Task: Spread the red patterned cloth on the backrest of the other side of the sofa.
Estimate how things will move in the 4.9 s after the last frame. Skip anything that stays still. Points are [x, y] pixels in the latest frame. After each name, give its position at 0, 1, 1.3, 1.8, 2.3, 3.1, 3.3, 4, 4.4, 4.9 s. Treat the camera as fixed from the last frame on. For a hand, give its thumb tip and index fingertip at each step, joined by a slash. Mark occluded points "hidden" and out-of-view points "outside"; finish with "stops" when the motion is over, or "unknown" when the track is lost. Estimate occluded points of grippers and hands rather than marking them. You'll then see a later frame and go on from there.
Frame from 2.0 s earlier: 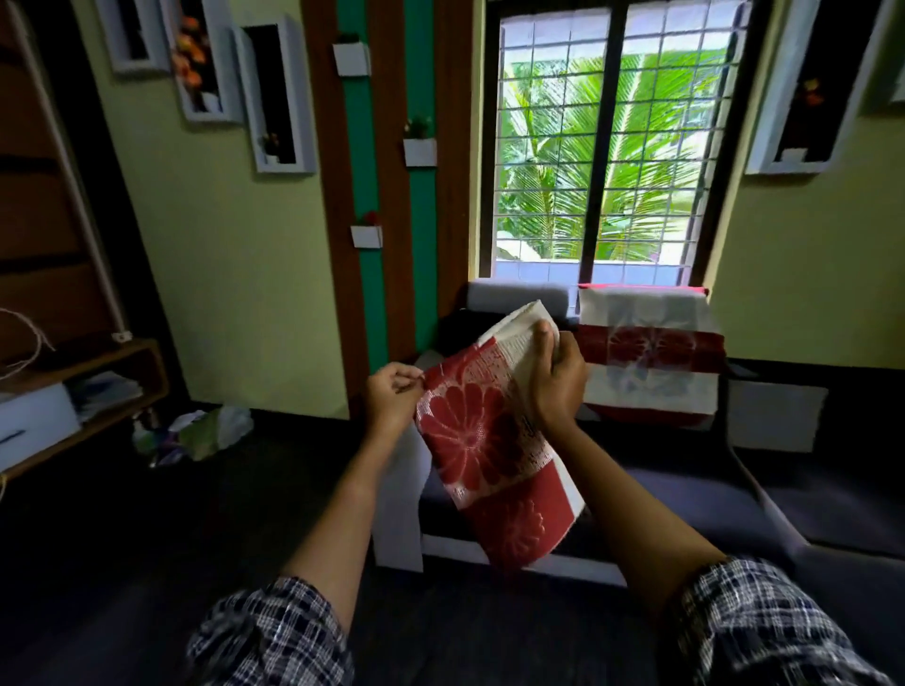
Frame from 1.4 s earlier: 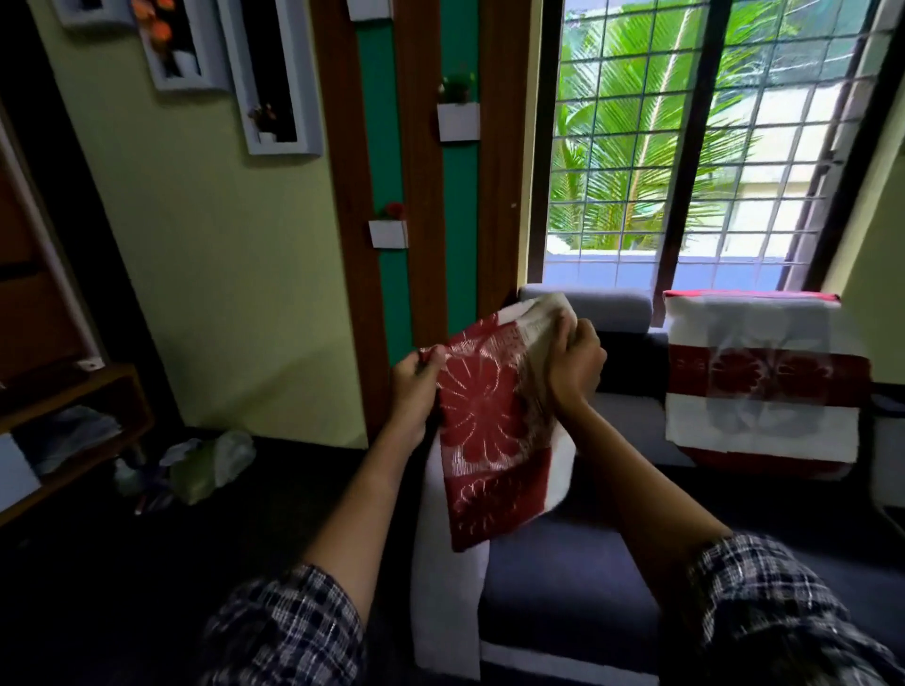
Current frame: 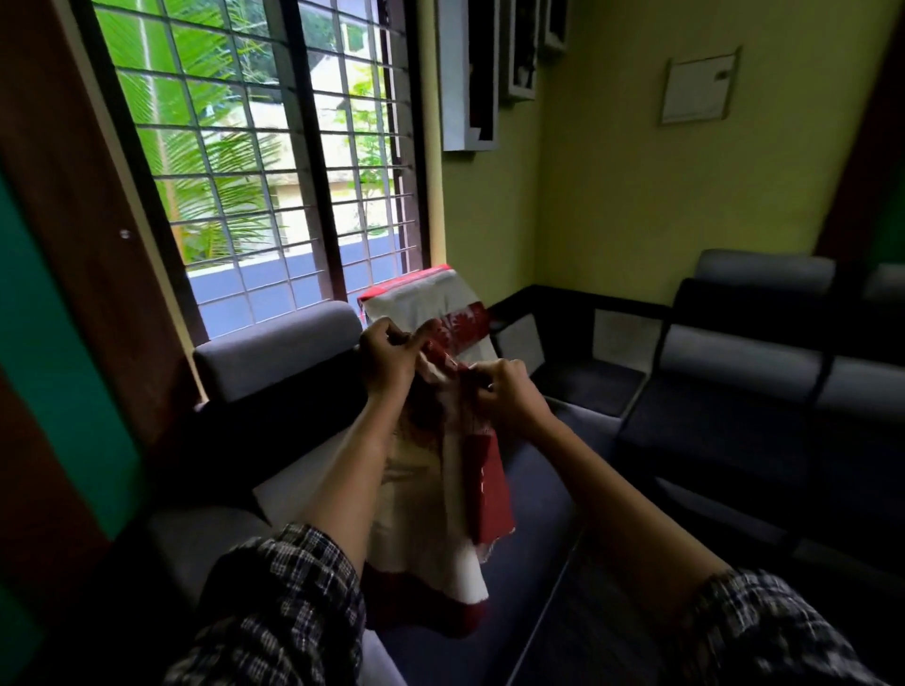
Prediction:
red and white floral cloth: [441, 488] [520, 432] [510, 473] [451, 487] [495, 508] [514, 500] [533, 529] [520, 497] [478, 484] [443, 449]
left hand: [432, 318]/[405, 343] [463, 366]/[490, 400] [457, 347]/[470, 347] [457, 336]/[467, 345] [507, 396]/[493, 364] [492, 369]/[451, 326] [539, 414]/[520, 350] [460, 369]/[477, 367] [419, 343]/[441, 339] [340, 334]/[335, 329]
right hand: [474, 389]/[464, 389] [538, 332]/[531, 332] [517, 384]/[535, 388] [494, 405]/[493, 400] [484, 359]/[475, 348] [561, 370]/[562, 383] [516, 374]/[531, 377] [565, 388]/[559, 390] [572, 398]/[567, 407] [479, 321]/[471, 313]

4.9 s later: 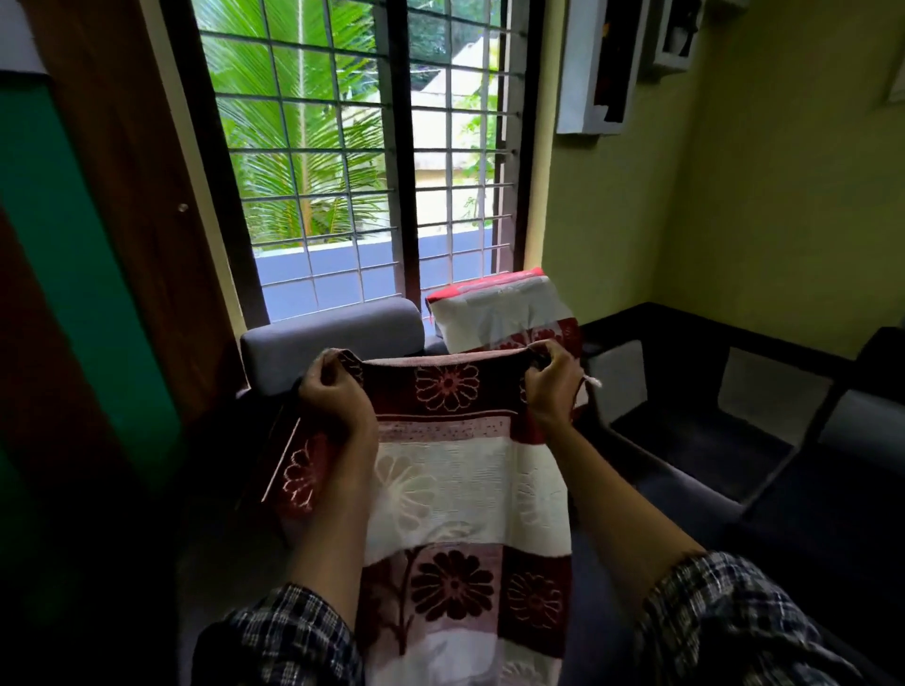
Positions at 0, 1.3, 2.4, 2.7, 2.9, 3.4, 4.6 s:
red and white floral cloth: [452, 530] [397, 382] [375, 374] [375, 374] [381, 367] [380, 396] [380, 396]
left hand: [335, 357]/[333, 348] [315, 300]/[314, 300] [356, 295]/[347, 310] [355, 302]/[348, 300] [342, 292]/[340, 299] [270, 280]/[283, 294] [104, 326]/[148, 333]
right hand: [534, 363]/[526, 349] [424, 277]/[418, 272] [374, 296]/[381, 306] [371, 299]/[372, 302] [361, 287]/[353, 301] [341, 276]/[323, 299] [250, 322]/[242, 339]

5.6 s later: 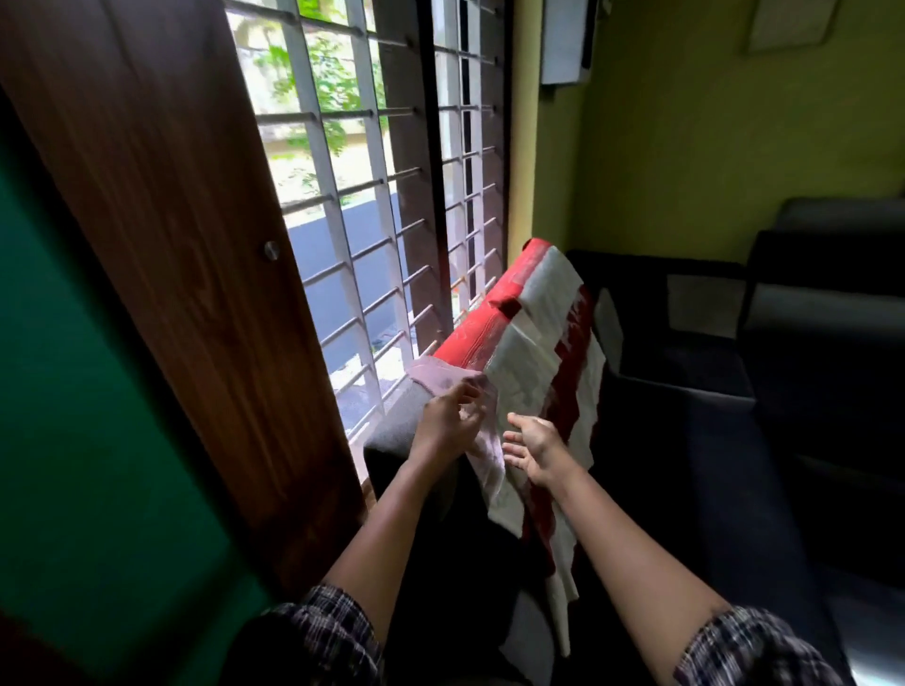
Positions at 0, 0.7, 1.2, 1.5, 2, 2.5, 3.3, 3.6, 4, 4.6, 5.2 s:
red and white floral cloth: [523, 410] [514, 402] [501, 408] [503, 416] [499, 427] [499, 428] [503, 435] [509, 428] [515, 441] [507, 436] [499, 459]
left hand: [480, 409]/[479, 396] [437, 407]/[421, 381] [423, 439]/[441, 409] [404, 445]/[419, 438] [367, 440]/[372, 428] [410, 454]/[419, 436] [462, 528]/[478, 521] [464, 525]/[481, 523] [457, 519]/[473, 522] [453, 521]/[468, 517] [605, 479]/[588, 465]
right hand: [507, 420]/[502, 423] [437, 454]/[427, 432] [422, 445]/[420, 440] [439, 472]/[433, 451] [453, 524]/[450, 519] [457, 523]/[452, 519] [525, 585]/[527, 576] [575, 588]/[570, 580] [568, 633]/[568, 619] [534, 603]/[532, 595] [657, 525]/[624, 525]

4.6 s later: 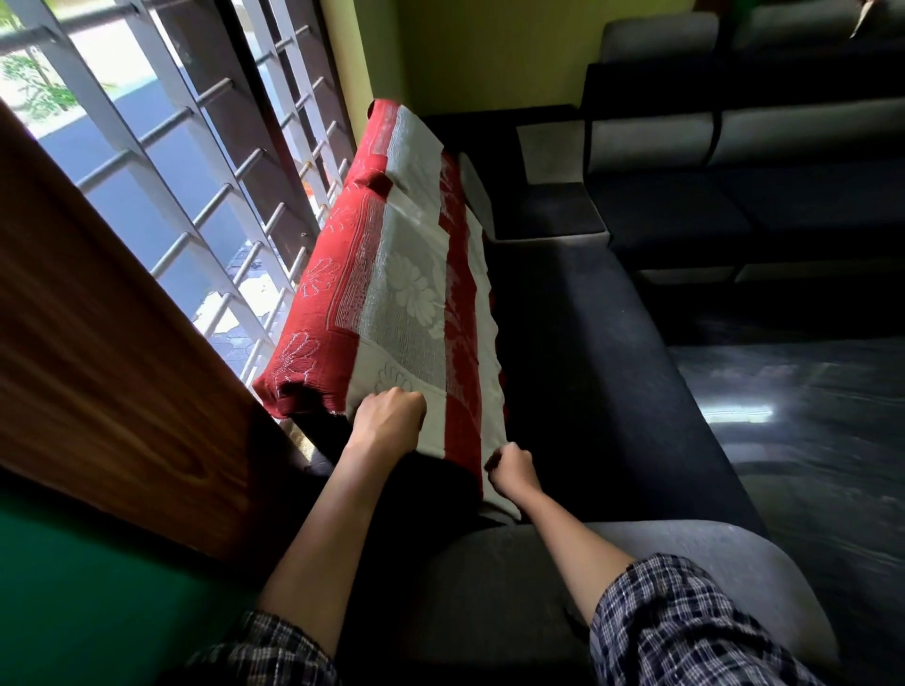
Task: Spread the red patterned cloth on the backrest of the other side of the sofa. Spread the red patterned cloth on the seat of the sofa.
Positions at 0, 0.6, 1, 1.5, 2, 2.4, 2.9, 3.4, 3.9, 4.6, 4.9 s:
red and white floral cloth: [424, 322] [371, 315] stops
left hand: [403, 422]/[416, 412] [548, 324]/[522, 319] outside/[860, 276] outside outside outside outside outside outside outside outside
right hand: [494, 461]/[489, 455] [591, 352]/[558, 364] outside/[898, 292] outside outside outside outside outside outside outside outside

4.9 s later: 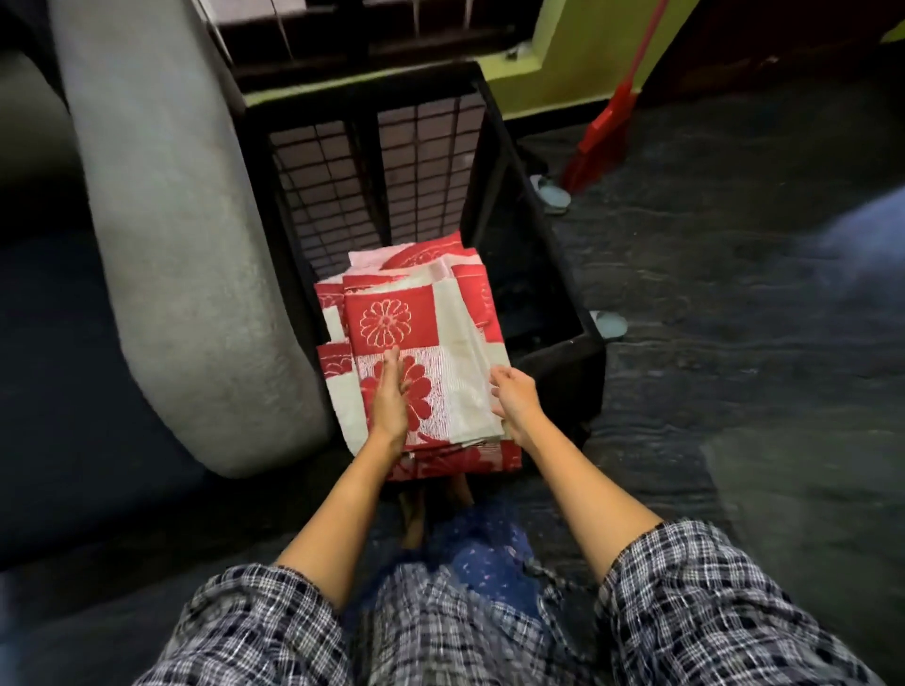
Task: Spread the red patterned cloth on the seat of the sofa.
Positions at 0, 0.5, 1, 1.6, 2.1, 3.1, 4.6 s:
red and white floral cloth: [421, 361] [421, 364] [413, 360] [320, 381] outside hidden hidden
left hand: [385, 353]/[396, 343] [401, 372]/[408, 368] [418, 398]/[417, 359] [264, 350]/[265, 358] unknown
right hand: [491, 372]/[483, 373] [473, 404]/[480, 398] [451, 361]/[434, 362] [296, 357]/[321, 359] outside unknown

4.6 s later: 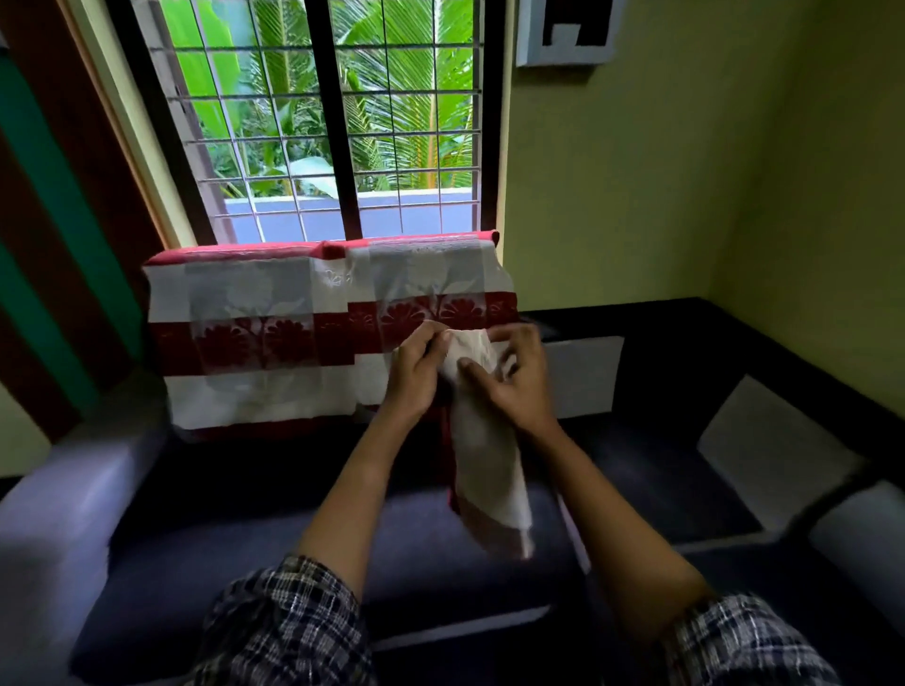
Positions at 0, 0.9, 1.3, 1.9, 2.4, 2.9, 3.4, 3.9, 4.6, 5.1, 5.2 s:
red and white floral cloth: [484, 431] [458, 361] [479, 346] [459, 353] [468, 382] [497, 398] [498, 404] [469, 400] [523, 435] [492, 459] [490, 485]
left hand: [446, 335]/[458, 346] [434, 297]/[426, 294] [450, 302]/[460, 313] [423, 289]/[443, 301] [461, 300]/[451, 308] [470, 335]/[479, 335] [462, 303]/[469, 312] [501, 331]/[472, 328] [532, 354]/[536, 341] [470, 369]/[438, 345] [472, 412]/[410, 340]
right hand: [467, 354]/[481, 340] [473, 330]/[478, 335] [495, 276]/[484, 292] [495, 307]/[494, 304] [507, 305]/[503, 296] [522, 307]/[527, 306] [509, 361]/[524, 364] [488, 349]/[482, 323] [497, 339]/[502, 315] [556, 417]/[547, 416] [530, 412]/[526, 413]

